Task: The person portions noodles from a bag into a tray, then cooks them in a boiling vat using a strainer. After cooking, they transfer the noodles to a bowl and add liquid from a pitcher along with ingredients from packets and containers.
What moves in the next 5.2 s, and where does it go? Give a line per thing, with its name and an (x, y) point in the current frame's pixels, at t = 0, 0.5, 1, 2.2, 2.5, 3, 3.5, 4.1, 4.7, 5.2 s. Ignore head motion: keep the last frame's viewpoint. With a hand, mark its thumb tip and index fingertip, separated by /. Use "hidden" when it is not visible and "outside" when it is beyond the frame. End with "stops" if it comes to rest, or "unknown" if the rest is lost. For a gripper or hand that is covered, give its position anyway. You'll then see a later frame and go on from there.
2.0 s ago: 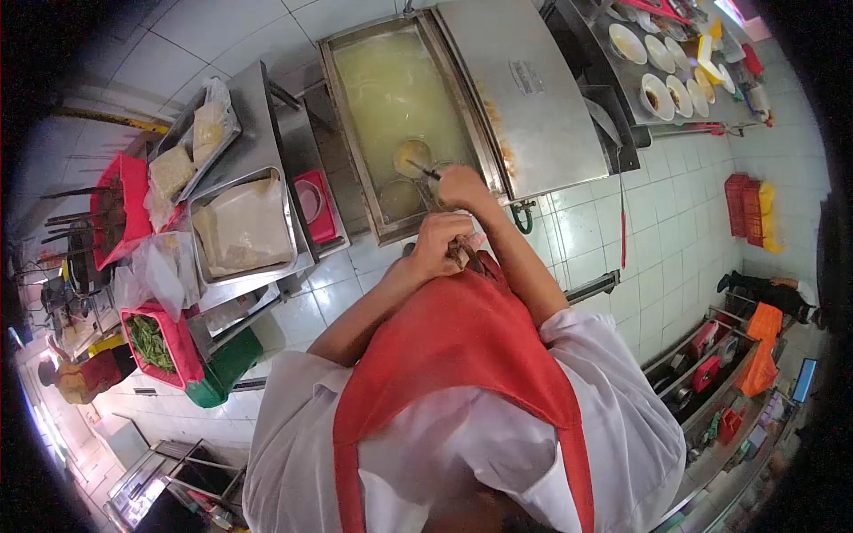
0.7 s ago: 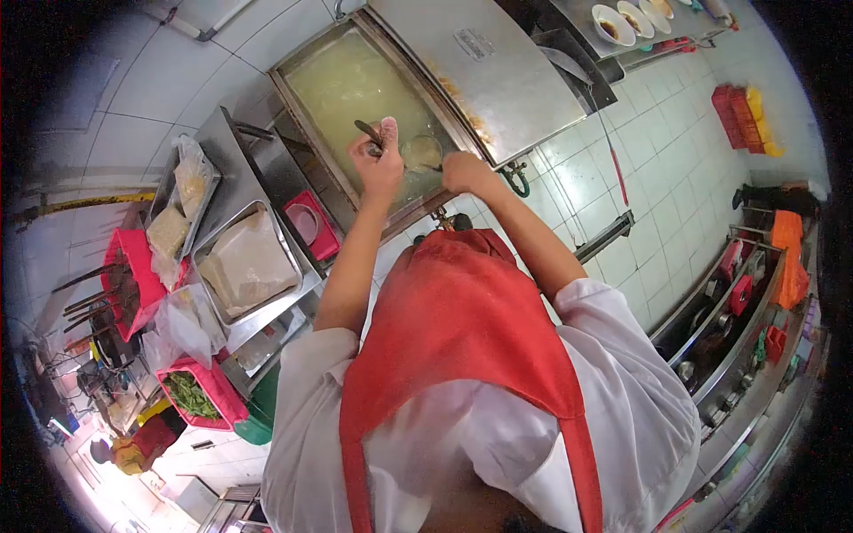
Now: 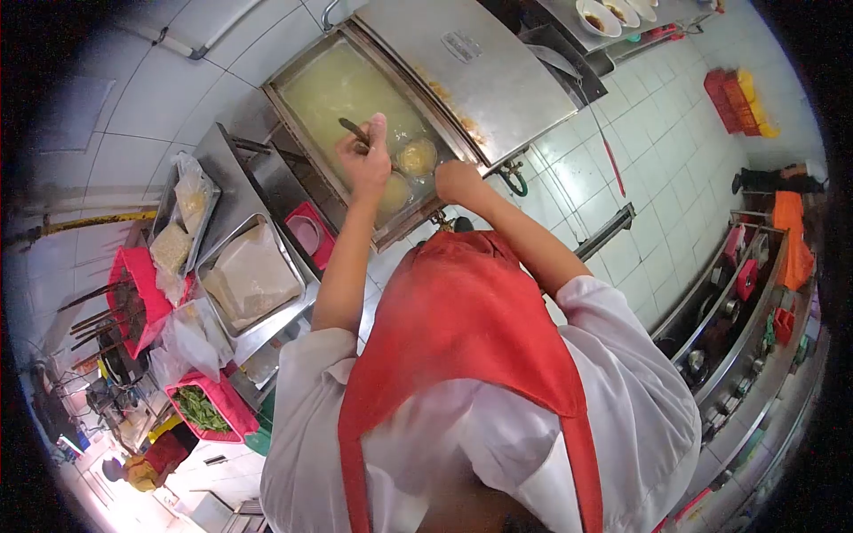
long-handled noodle strainer: (412, 157) (410, 163) (404, 162) (379, 178) (364, 188) (342, 170) (327, 180) (327, 182) (319, 187) (336, 175)
black-handled metal tongs: (430, 174) (430, 177) hidden (407, 180) (430, 183) (392, 153) (380, 165) (389, 167) (373, 163) (412, 168)
left hand: (375, 113)/(375, 144) (375, 119)/(368, 141) (355, 136)/(363, 147) (375, 105)/(367, 117) (352, 103)/(352, 134) (408, 191)/(390, 209) (405, 208)/(382, 220) (405, 210)/(379, 220) (407, 220)/(380, 224) (404, 205)/(382, 217)
right hand: (446, 178)/(448, 175) (445, 181)/(449, 179) (442, 179)/(448, 182) (422, 187)/(426, 186) (466, 181)/(465, 178) (403, 162)/(409, 160) (398, 172)/(402, 170) (407, 169)/(413, 166) (391, 165)/(397, 160) (423, 177)/(428, 171)

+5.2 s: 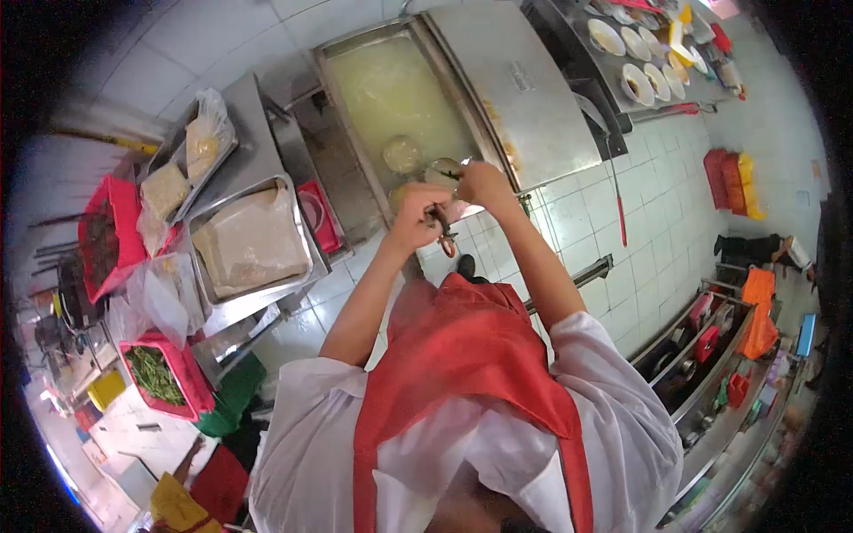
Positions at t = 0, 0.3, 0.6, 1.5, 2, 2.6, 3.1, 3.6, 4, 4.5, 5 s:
long-handled noodle strainer: (404, 159) (468, 173) (474, 177) hidden hidden hidden hidden hidden hidden hidden hidden
black-handled metal tongs: (454, 175) (531, 200) (610, 202) hidden hidden hidden hidden hidden hidden hidden hidden
green cloth: hidden hidden hidden (709, 74) (709, 74) (709, 74) (710, 76) (726, 98) (737, 95) (720, 74) (715, 72)
left hand: (465, 207)/(438, 213) (462, 145)/(452, 153) (454, 123)/(443, 130) (673, 125)/(668, 125) (716, 195)/(709, 184) (728, 151)/(720, 141) (709, 79)/(707, 68) (740, 110)/(737, 110) (742, 87)/(737, 81) (730, 76)/(725, 75) (716, 60)/(708, 60)
right hand: (464, 186)/(468, 182) (549, 224)/(545, 210) (623, 226)/(616, 213) (659, 175)/(652, 165) (658, 274)/(656, 278) (705, 198)/(706, 207) (719, 159)/(716, 164) (728, 102)/(724, 101) (743, 92)/(735, 86) (727, 71)/(720, 66) (751, 83)/(747, 81)

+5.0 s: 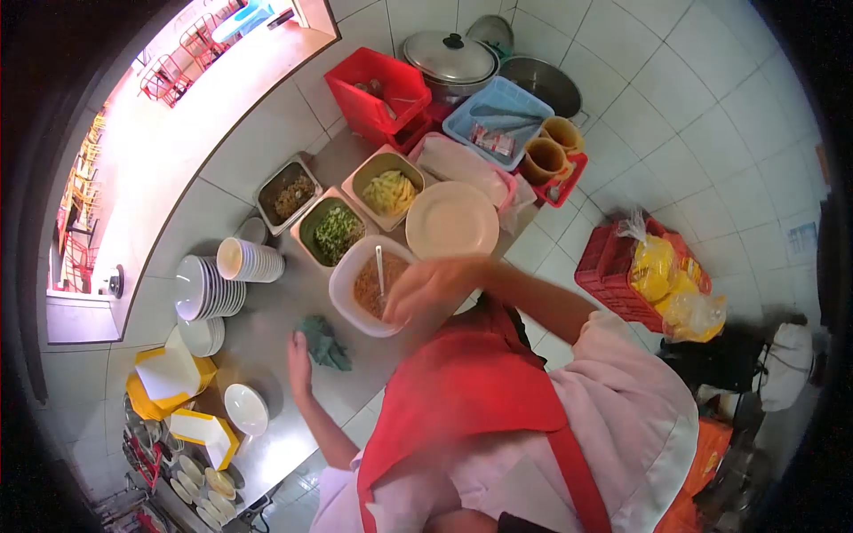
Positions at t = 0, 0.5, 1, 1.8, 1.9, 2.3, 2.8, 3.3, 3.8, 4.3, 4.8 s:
red-printed packet of plastic bags: (492, 140) (491, 147) (493, 126) (486, 115) (487, 116) (496, 124) (493, 134) (515, 134) (501, 140) (493, 134) (516, 125)
small clear plastic bag: hidden hidden hidden hidden hidden hidden (540, 94) (509, 107) (502, 119) hidden hidden
left hand: (285, 334)/(292, 330) (380, 262)/(359, 259) (498, 136)/(481, 123) (497, 110)/(494, 107) (501, 110)/(497, 107) (486, 128)/(482, 124) (485, 127)/(486, 126) (512, 137)/(506, 112) (490, 145)/(481, 128) (481, 138)/(477, 134) (515, 133)/(516, 125)
right hand: (411, 320)/(395, 319) (475, 134)/(469, 131) (502, 111)/(501, 104) (517, 114)/(515, 114) (516, 117)/(513, 116) (527, 109)/(527, 109) (549, 89)/(548, 90) (521, 109)/(522, 101) (525, 117)/(521, 112) (518, 127)/(513, 123) (528, 111)/(526, 109)

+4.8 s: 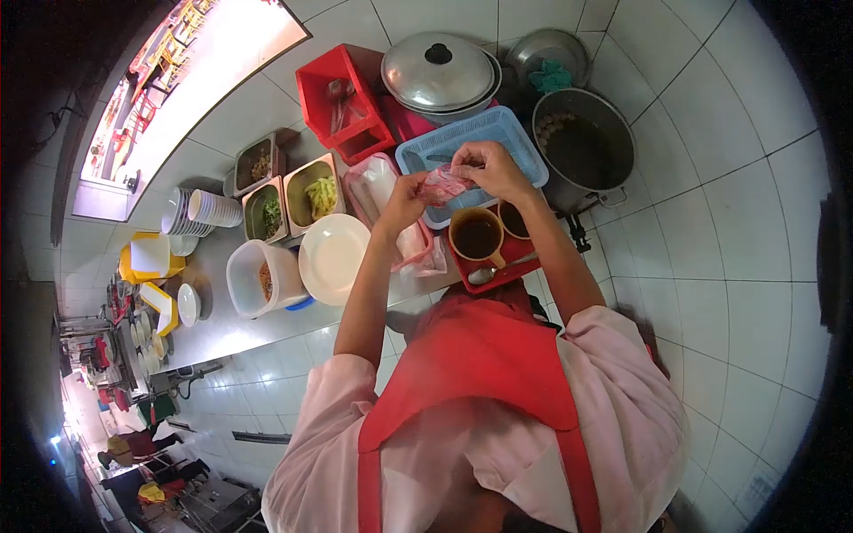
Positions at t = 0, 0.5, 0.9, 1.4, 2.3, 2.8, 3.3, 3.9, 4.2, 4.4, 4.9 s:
small clear plastic bag: hidden hidden hidden (498, 159) hidden hidden (476, 159) (487, 158) (485, 179) (462, 175) (475, 193)
left hand: (440, 194)/(447, 184) (446, 198)/(450, 187) (451, 198)/(456, 185) (439, 195)/(442, 183) (448, 196)/(446, 145) (451, 196)/(448, 152) (432, 203)/(436, 184) (431, 184)/(428, 165) (469, 176)/(477, 167) (427, 155)/(437, 173) (480, 203)/(463, 191)
right hand: (454, 175)/(455, 171) (460, 192)/(467, 182) (463, 183)/(466, 177) (503, 121)/(507, 123) (471, 188)/(469, 183) (470, 188)/(471, 181) (470, 148)/(476, 145) (478, 151)/(477, 137) (479, 170)/(471, 148) (504, 180)/(503, 167) (477, 184)/(490, 185)

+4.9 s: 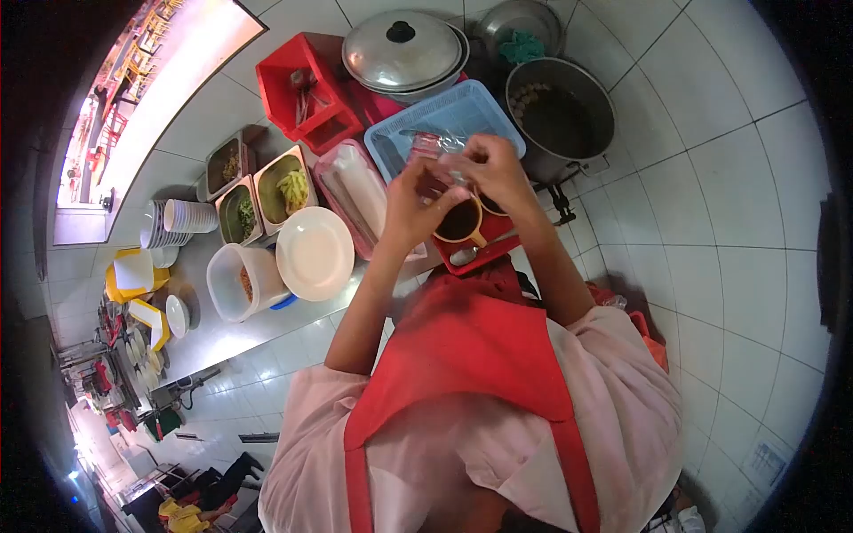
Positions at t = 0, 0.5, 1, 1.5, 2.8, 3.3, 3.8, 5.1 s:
small clear plastic bag: (446, 173) (436, 173) (453, 199) (405, 174) hidden (298, 250) (297, 262) (298, 268)
yellow plastic pitcher: (492, 204) (492, 204) (492, 204) (505, 187) (544, 119) (531, 89) (289, 263) (252, 275)
left hand: (452, 184)/(433, 172) (410, 177)/(420, 186) (457, 200)/(453, 198) (392, 169)/(389, 159) (301, 280)/(297, 276) (296, 254)/(292, 249) (286, 254)/(289, 251) (283, 252)/(285, 244)
right hand: (448, 164)/(462, 163) (453, 174)/(457, 166) (460, 186)/(479, 154) (517, 224)/(532, 205) (556, 130)/(559, 135) (584, 94)/(581, 106) (358, 214)/(371, 215) (301, 228)/(317, 217)

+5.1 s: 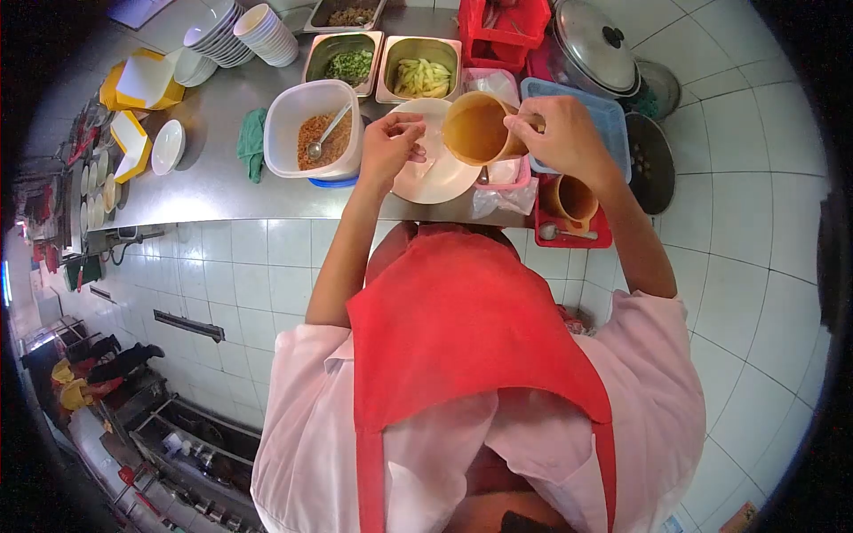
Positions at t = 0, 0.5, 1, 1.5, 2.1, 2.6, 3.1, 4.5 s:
small clear plastic bag: (425, 153) (422, 158) (418, 157) (416, 165) (428, 150) (420, 150) (421, 155) (438, 98)
yellow plastic pitcher: (480, 129) (471, 140) (457, 157) (468, 158) (642, 200) (613, 206) (624, 215) (624, 215)
left hand: (422, 127)/(423, 121) (412, 130)/(413, 126) (402, 135)/(406, 134) (406, 141)/(407, 137) (407, 134)/(406, 121) (407, 140)/(399, 120) (415, 152)/(417, 129) (434, 91)/(459, 120)
right hand: (512, 122)/(527, 124) (498, 127)/(516, 125) (488, 138)/(506, 135) (495, 140)/(511, 140) (652, 221)/(644, 234) (614, 231)/(603, 236) (426, 155)/(429, 152) (417, 77)/(434, 76)

